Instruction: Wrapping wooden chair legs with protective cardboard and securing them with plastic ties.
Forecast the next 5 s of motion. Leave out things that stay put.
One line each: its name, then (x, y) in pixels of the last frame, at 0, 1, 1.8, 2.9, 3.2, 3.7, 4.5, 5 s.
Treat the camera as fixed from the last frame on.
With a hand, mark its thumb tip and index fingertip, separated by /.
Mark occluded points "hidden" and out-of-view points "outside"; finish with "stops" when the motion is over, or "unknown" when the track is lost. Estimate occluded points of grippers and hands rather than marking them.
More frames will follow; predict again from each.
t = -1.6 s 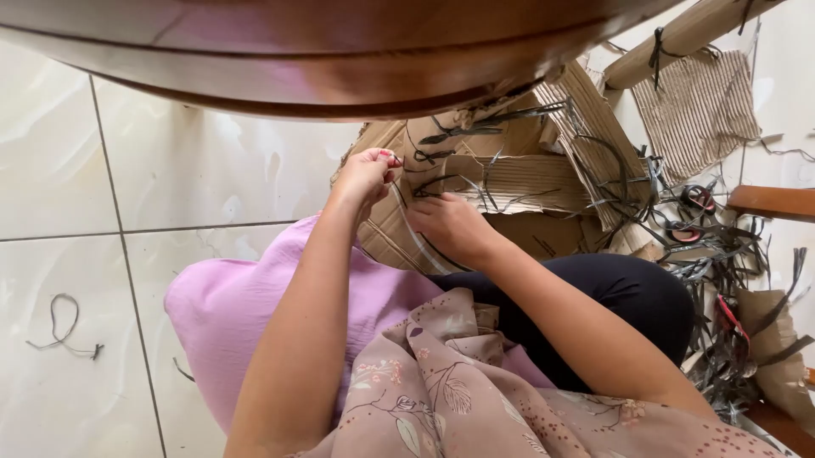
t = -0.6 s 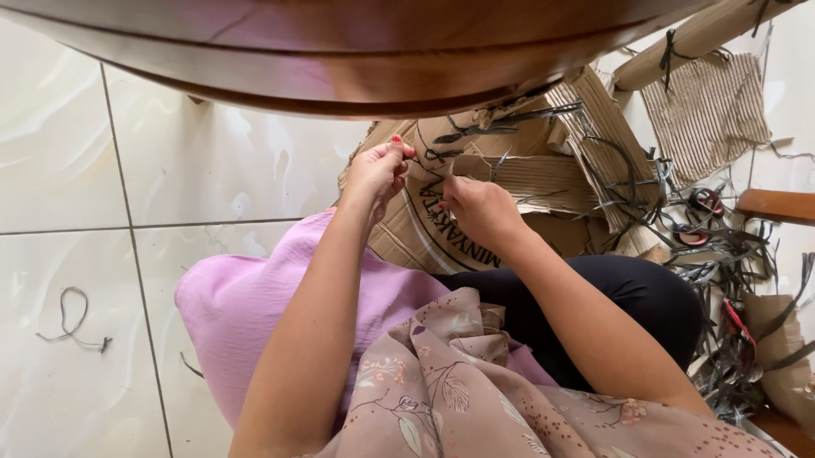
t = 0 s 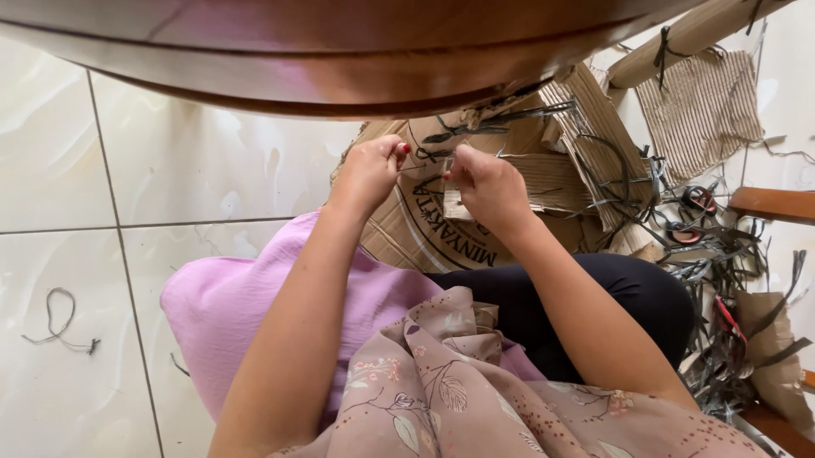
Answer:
black plastic tie: (429, 155) (421, 167) (421, 168) (422, 167) (423, 167) stops
left hand: (402, 146)/(401, 169) (411, 178)/(413, 180) (415, 176)/(412, 175) (403, 182)/(408, 184) (410, 188)/(410, 188) (409, 180)/(411, 172) (410, 186)/(409, 174) (395, 177)/(398, 172)
right hand: (453, 173)/(455, 175) (424, 202)/(434, 203) (413, 189)/(415, 185) (424, 181)/(428, 169) (422, 177)/(429, 167) (427, 181)/(428, 167) (429, 184)/(427, 181) (449, 175)/(445, 177)

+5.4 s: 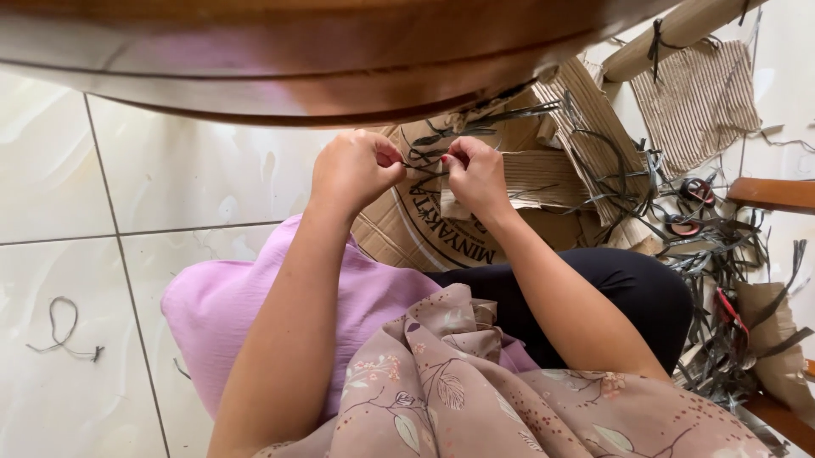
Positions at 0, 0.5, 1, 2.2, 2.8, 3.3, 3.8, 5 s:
wooden chair with round seat: (357, 56) (351, 16) outside outside outside outside outside outside
black plastic tie: (424, 165) (434, 146) (444, 174) (474, 148) hidden hidden hidden hidden
left hand: (396, 169)/(396, 164) (401, 161)/(400, 159) (288, 88)/(273, 82) (241, 197)/(258, 182) (434, 186)/(419, 211) (241, 170)/(276, 198) (290, 138)/(264, 124) (424, 146)/(396, 158)
right hand: (445, 159)/(446, 162) (408, 154)/(432, 118) (410, 167)/(446, 194) (447, 149)/(472, 127) (486, 102)/(492, 105) (448, 166)/(462, 152) (294, 214)/(291, 151) (427, 189)/(431, 159)

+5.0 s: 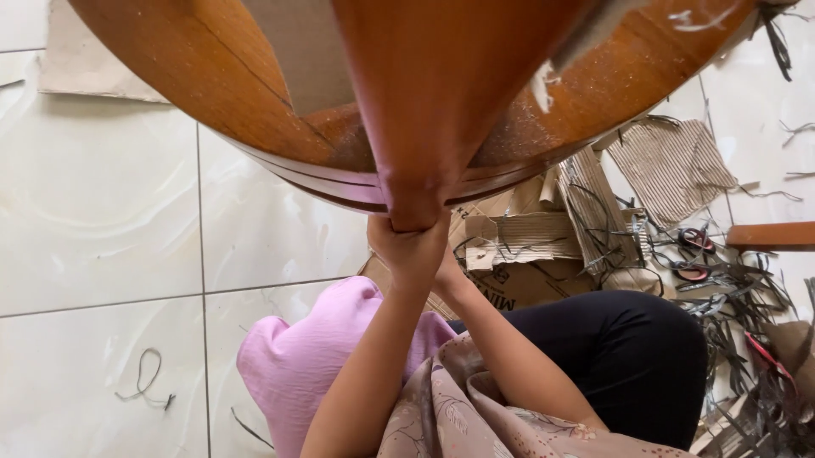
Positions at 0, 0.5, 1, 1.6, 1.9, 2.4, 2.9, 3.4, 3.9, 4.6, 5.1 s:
wooden chair with round seat: (420, 89) (419, 90) (446, 92) (429, 121) stops
long corrugated cardboard strip: (592, 210) (592, 210) (592, 210) (598, 186) (578, 186) (543, 200) (552, 206) (575, 204) (564, 217) (588, 239) (581, 258)
black plastic tie: (599, 206) (599, 206) (599, 206) (599, 206) (582, 220) (546, 203) (571, 194) (576, 206) (579, 204) (610, 195) (587, 219)
left hand: (431, 216)/(408, 227) (485, 217)/(464, 198) (539, 262)/(472, 219) (562, 328)/(584, 286) (529, 297)/(524, 245) (479, 267)/(489, 216) (491, 261)/(507, 211) (518, 258)/(544, 224) (509, 246)/(539, 219) (529, 267)/(525, 221) (465, 295)/(469, 240)
right hand: (446, 253)/(448, 225) (445, 265)/(449, 238) (501, 282)/(505, 261) (541, 286)/(558, 269) (517, 273)/(529, 260) (559, 219)/(559, 206) (536, 217)/(541, 222) (535, 233)/(530, 233) (550, 247)/(548, 242) (595, 223)/(570, 211) (559, 283)/(535, 247)

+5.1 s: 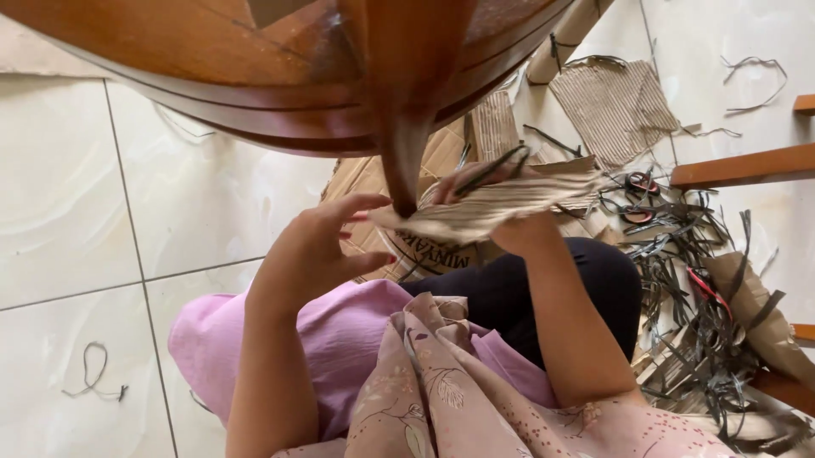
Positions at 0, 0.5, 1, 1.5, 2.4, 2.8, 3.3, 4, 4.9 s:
long corrugated cardboard strip: (484, 207) (393, 214) (405, 172) (402, 179) (410, 180) (418, 181) (423, 187) (404, 188) (392, 174)
black plastic tie: (494, 167) (450, 163) (490, 174) (507, 183) (451, 205) (381, 200) (411, 196) (455, 238) (481, 172)
left hand: (381, 260)/(383, 202) (381, 234)/(368, 203) (391, 193)/(349, 170) (386, 199)/(354, 181) (383, 162)/(371, 160) (383, 183)/(368, 175) (406, 208)/(409, 210) (408, 229)/(418, 224) (442, 183)/(444, 171)
right hand: (474, 238)/(451, 202) (421, 197)/(413, 185) (458, 213)/(470, 155) (482, 151)/(488, 149) (405, 179)/(396, 165) (415, 191)/(423, 195) (464, 162)/(456, 141) (500, 192)/(461, 208) (526, 137)/(495, 159)

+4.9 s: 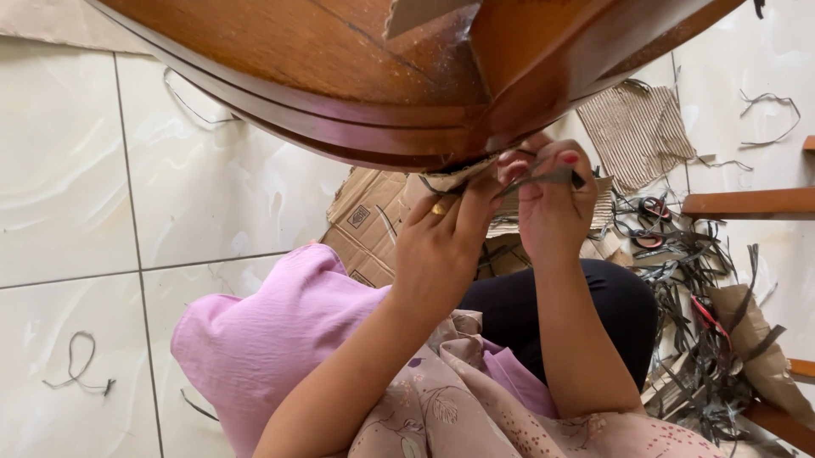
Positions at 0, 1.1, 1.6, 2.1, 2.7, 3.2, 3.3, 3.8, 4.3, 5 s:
long corrugated cardboard strip: (458, 177) (440, 180) (430, 184) (441, 188) stops
black plastic tie: (520, 182) (454, 189) (473, 215) (476, 206) (472, 205) (464, 214) (465, 214) (477, 196) (441, 202) (445, 187)
left hand: (498, 190)/(500, 178) (469, 198)/(491, 178) (459, 206)/(482, 188) (463, 208)/(479, 198) (441, 210)/(460, 200) (452, 241)/(462, 243) (450, 244)/(463, 245) (436, 218)/(447, 221) (396, 191)/(406, 195) (388, 166)/(393, 166)
right hand: (575, 152)/(539, 170) (507, 254)/(484, 247) (494, 208)/(505, 189) (499, 203)/(507, 194) (497, 193)/(495, 200) (463, 195)/(475, 209) (463, 200)/(474, 211) (458, 227)/(465, 220) (494, 227)/(489, 237) (479, 214)/(483, 225)

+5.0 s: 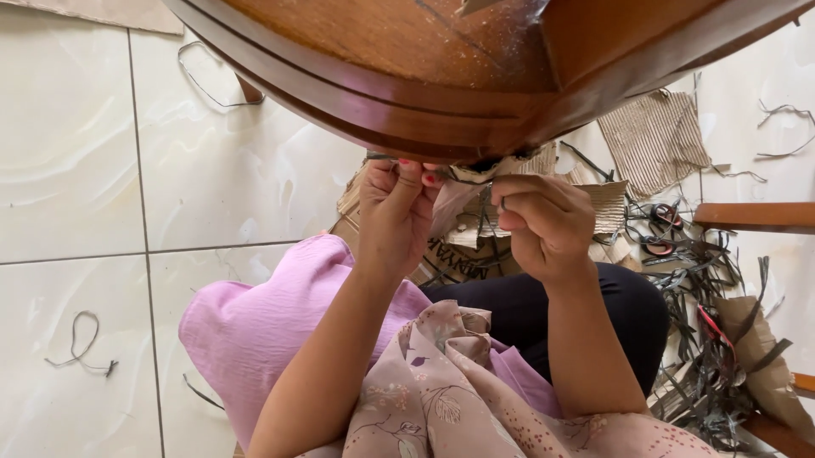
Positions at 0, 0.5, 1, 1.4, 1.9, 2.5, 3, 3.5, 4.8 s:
black plastic tie: (463, 179) (471, 189) (466, 199) (458, 193) (454, 189) (461, 194) (448, 181) (460, 190) (452, 196)
left hand: (406, 156)/(410, 156) (455, 193)/(460, 200) (449, 206)/(460, 208) (459, 200)/(455, 199) (451, 212)/(433, 186) (445, 211)/(434, 196) (449, 216)/(445, 208) (446, 200)/(399, 158) (427, 196)/(394, 196)
right hand: (498, 208)/(500, 220) (492, 208)/(492, 222) (458, 263)/(454, 238) (474, 211)/(478, 213) (471, 212)/(467, 196) (475, 203)/(472, 201) (471, 202)/(462, 188) (481, 196)/(464, 203) (473, 200)/(500, 226)

